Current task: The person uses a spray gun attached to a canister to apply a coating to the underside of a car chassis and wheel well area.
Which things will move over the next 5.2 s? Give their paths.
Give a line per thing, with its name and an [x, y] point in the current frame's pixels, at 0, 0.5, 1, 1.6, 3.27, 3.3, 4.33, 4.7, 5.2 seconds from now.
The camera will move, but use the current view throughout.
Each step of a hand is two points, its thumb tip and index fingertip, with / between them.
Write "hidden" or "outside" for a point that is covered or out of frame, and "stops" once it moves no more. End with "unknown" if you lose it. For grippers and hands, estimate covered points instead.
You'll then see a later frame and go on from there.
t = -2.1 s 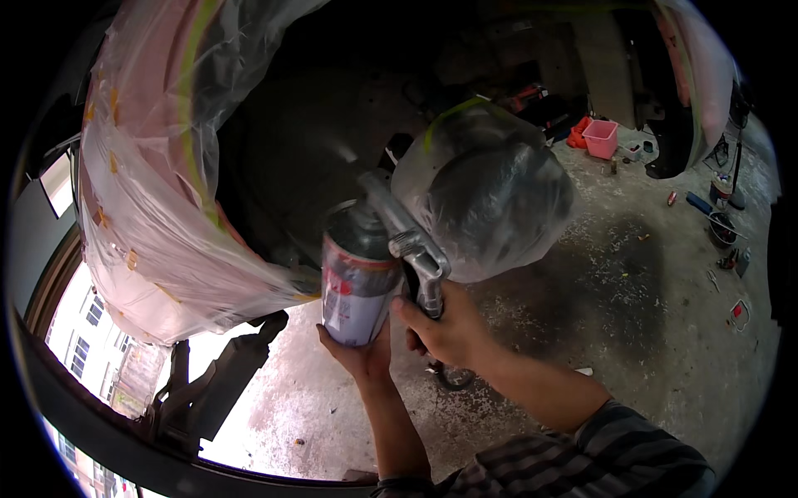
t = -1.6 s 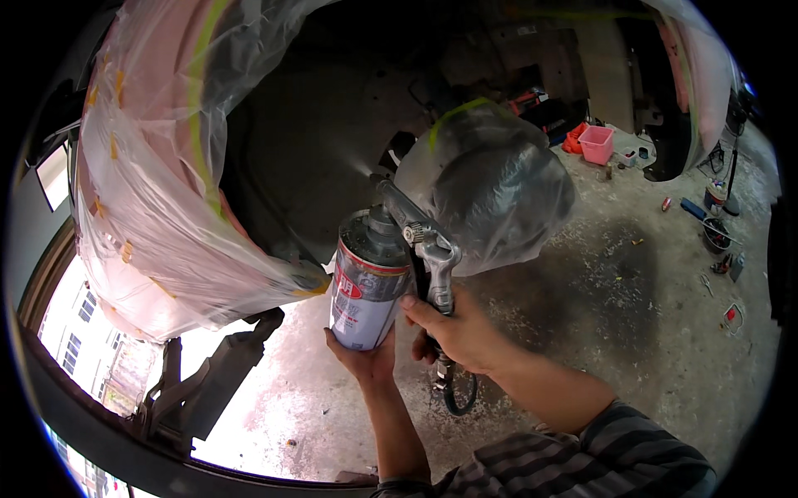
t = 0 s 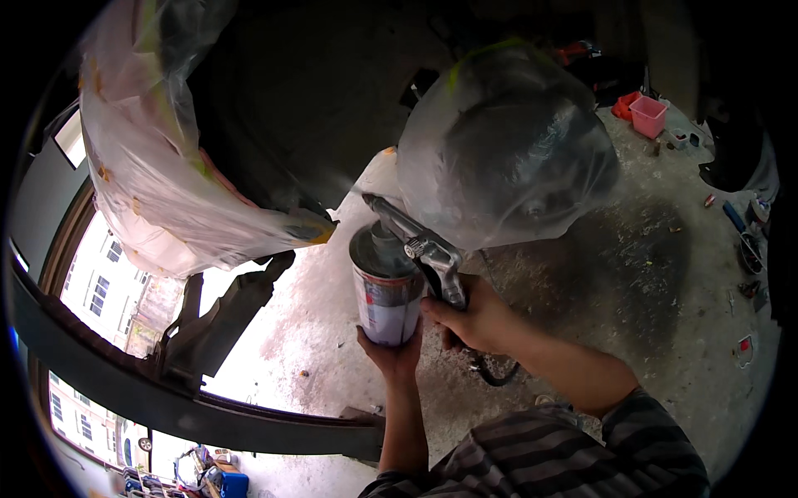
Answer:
metal spray gun with attached canister: [400, 271] [395, 264] [399, 236] [393, 251] [409, 206] [407, 205] [413, 217] [390, 122] [388, 143]
left hand: [358, 327]/[380, 302] [357, 316]/[385, 289] [355, 280]/[398, 264] [368, 295]/[391, 281] [385, 253]/[414, 234] [384, 251]/[413, 233] [362, 272]/[392, 246] [302, 230]/[328, 193] [315, 285]/[332, 233]
right hand: [424, 306]/[431, 309] [395, 322]/[403, 317] [378, 287]/[390, 284] [374, 292]/[381, 281] [370, 243]/[387, 236] [365, 244]/[383, 235] [403, 271]/[416, 283] [448, 140]/[447, 179] [509, 130]/[491, 170]

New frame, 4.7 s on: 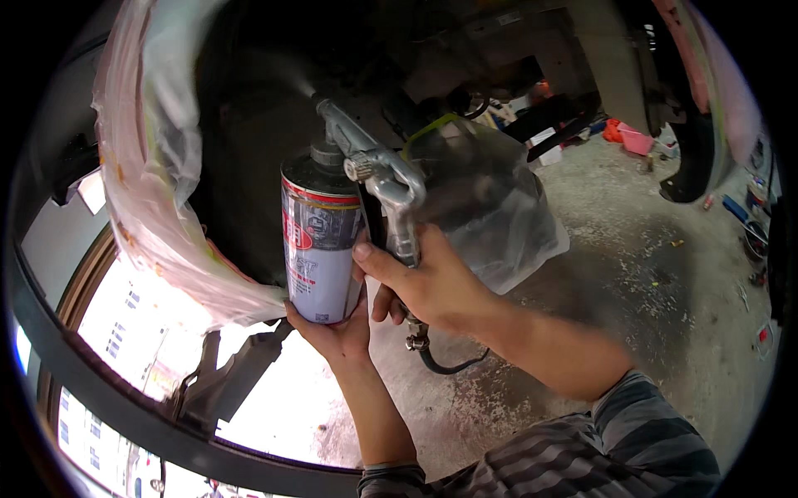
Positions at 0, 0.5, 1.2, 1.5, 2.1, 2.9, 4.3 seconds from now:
metal spray gun with attached canister: [343, 218] [337, 239] [332, 263] [329, 191] [329, 262] [360, 308] [367, 287]
left hand: [291, 302]/[312, 271] [298, 345]/[313, 305] [310, 366]/[324, 326] [267, 314]/[294, 275] [308, 357]/[323, 318] [331, 391]/[347, 356] [317, 355]/[347, 325]
right hand: [357, 245]/[371, 268] [390, 234]/[395, 260] [389, 252]/[395, 269] [423, 182]/[407, 216] [382, 252]/[383, 271] [412, 292]/[402, 304] [393, 328]/[390, 321]

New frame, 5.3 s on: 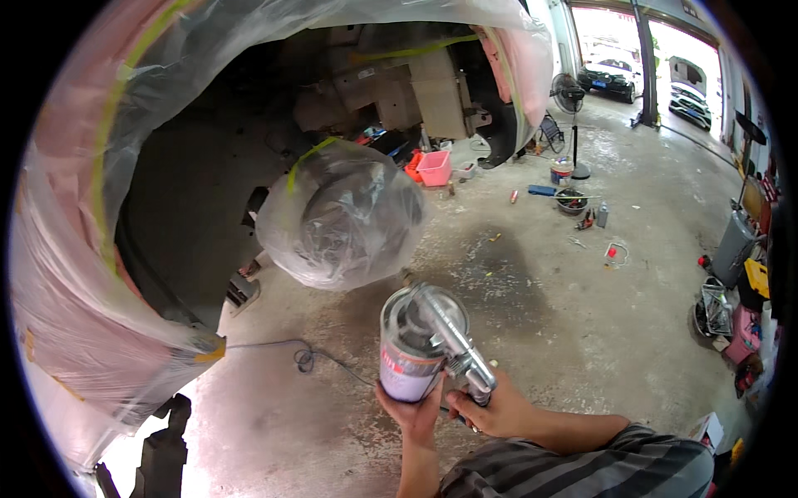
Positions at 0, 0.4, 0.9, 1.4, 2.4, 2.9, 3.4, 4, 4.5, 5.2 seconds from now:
metal spray gun with attached canister: [424, 340] [490, 288] [477, 159] [466, 146] [463, 140] [464, 150] [462, 153] [468, 167] [437, 188] [459, 206]
left hand: [373, 384]/[398, 359] [435, 324]/[460, 304] [441, 206]/[462, 186] [419, 179]/[445, 166] [414, 176]/[443, 155] [416, 191]/[445, 173] [415, 191]/[442, 176] [420, 207]/[448, 187] [427, 233]/[439, 216] [421, 249]/[438, 233]
right hand: [450, 399]/[450, 382] [510, 332]/[511, 317] [482, 161]/[485, 162] [469, 132]/[472, 140] [470, 137]/[474, 145] [469, 140]/[471, 151] [468, 141]/[472, 152] [469, 174]/[478, 177] [441, 199]/[450, 202] [480, 220]/[480, 212]

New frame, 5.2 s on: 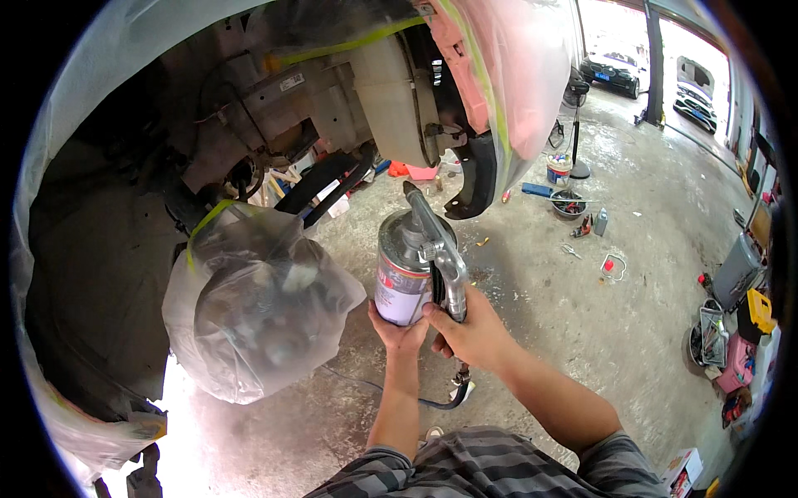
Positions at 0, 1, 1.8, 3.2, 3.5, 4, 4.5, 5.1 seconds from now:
metal spray gun with attached canister: [415, 261] [402, 276] [410, 249] [418, 242] [409, 243] [402, 252] [406, 254] [407, 238]
left hand: [372, 302]/[395, 280] [352, 310]/[370, 289] [350, 291]/[367, 270] [364, 278]/[392, 260] [376, 292]/[393, 266] [374, 295]/[398, 268] [376, 296]/[398, 273] [366, 261]/[390, 241]
right hand: [427, 313]/[434, 291] [424, 314]/[439, 321] [436, 307]/[445, 311] [445, 303]/[455, 294] [439, 303]/[442, 285] [437, 305]/[447, 310] [437, 301]/[439, 285] [429, 322]/[429, 303]

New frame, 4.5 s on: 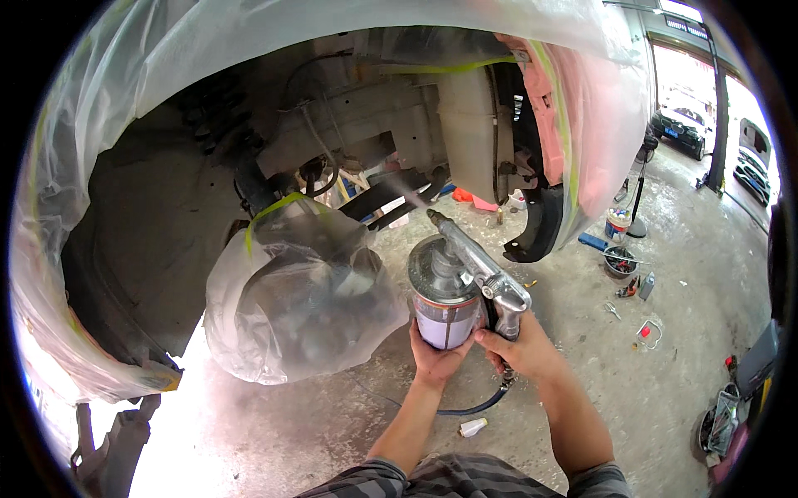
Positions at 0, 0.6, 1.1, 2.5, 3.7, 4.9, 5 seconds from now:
metal spray gun with attached canister: [456, 284] [462, 270] [449, 288] [457, 285] [433, 280] [427, 275] [427, 271]
left hand: [419, 316]/[445, 299] [417, 282]/[444, 267] [417, 306]/[440, 290] [409, 326]/[443, 297] [379, 324]/[395, 303] [392, 323]/[416, 295] [393, 318]/[417, 289]
right hand: [476, 335]/[481, 320] [465, 354]/[469, 336] [459, 357]/[467, 358] [456, 351]/[463, 332] [505, 315]/[510, 319] [478, 326]/[472, 315] [481, 325]/[475, 312]

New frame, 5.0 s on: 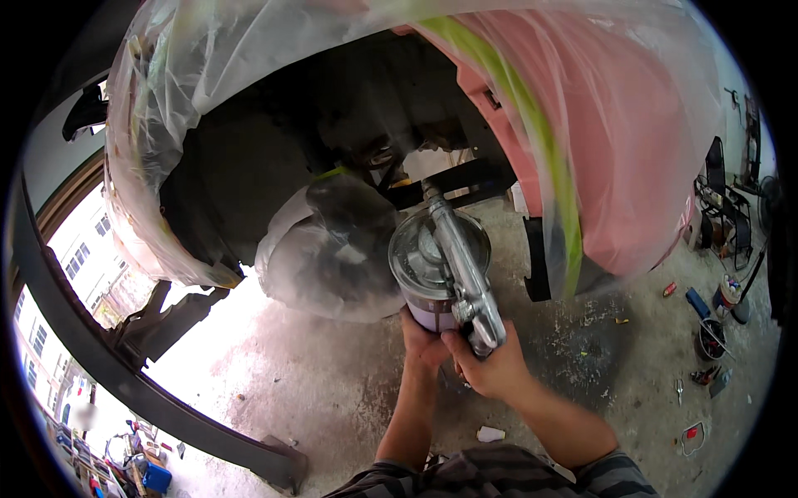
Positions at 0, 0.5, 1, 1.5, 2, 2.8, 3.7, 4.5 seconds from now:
metal spray gun with attached canister: [443, 264] [449, 284] [446, 287] [438, 294] [431, 301] [455, 312] [485, 316] [473, 302]
left hand: [410, 295]/[444, 277] [397, 303]/[424, 287] [420, 308]/[451, 297] [379, 339]/[409, 318] [369, 357]/[393, 333] [391, 348]/[415, 328] [428, 304]/[453, 296] [428, 320]/[456, 314]
right hand: [447, 336]/[450, 321] [461, 361]/[467, 360] [449, 362]/[457, 360] [455, 356]/[468, 349] [445, 346]/[454, 350] [465, 368]/[469, 369] [463, 379]/[477, 358] [453, 328]/[464, 336]

